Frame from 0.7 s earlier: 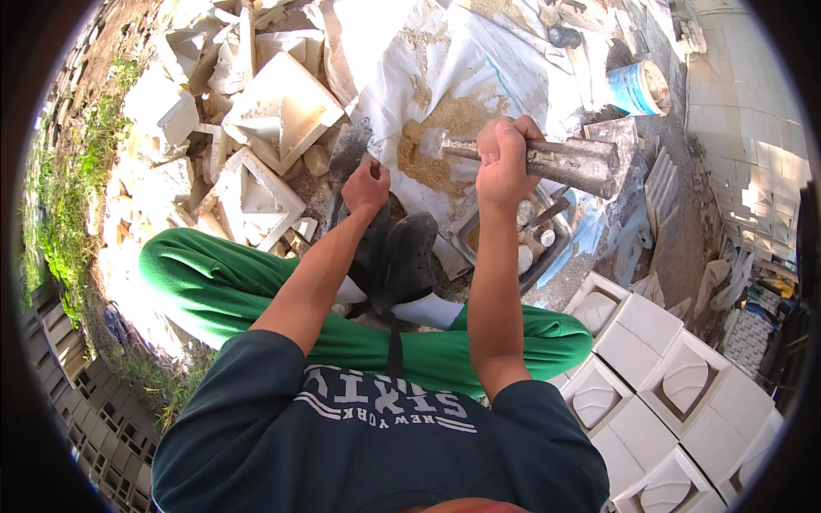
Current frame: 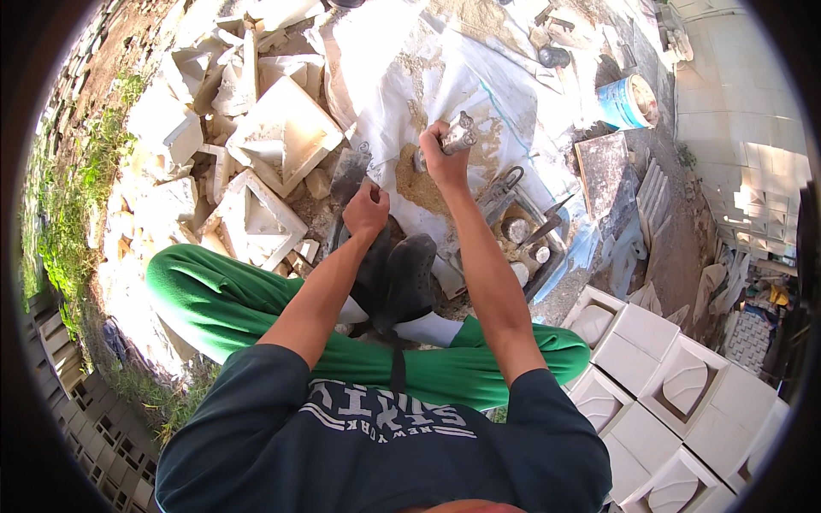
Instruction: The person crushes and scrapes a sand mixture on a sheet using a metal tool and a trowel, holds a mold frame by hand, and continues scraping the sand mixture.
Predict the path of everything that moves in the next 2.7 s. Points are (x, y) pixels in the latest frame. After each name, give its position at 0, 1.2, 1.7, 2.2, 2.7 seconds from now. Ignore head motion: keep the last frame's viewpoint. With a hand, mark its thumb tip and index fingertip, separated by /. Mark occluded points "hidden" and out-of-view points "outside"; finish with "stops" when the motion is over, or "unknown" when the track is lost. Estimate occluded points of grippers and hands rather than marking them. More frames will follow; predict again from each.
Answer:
long metal tamping tool: (449, 139) (530, 160) (531, 147) (520, 150) (534, 178)
right hand: (426, 133)/(435, 150) (492, 130)/(498, 151) (497, 119)/(505, 143) (486, 120)/(494, 141) (502, 144)/(508, 170)

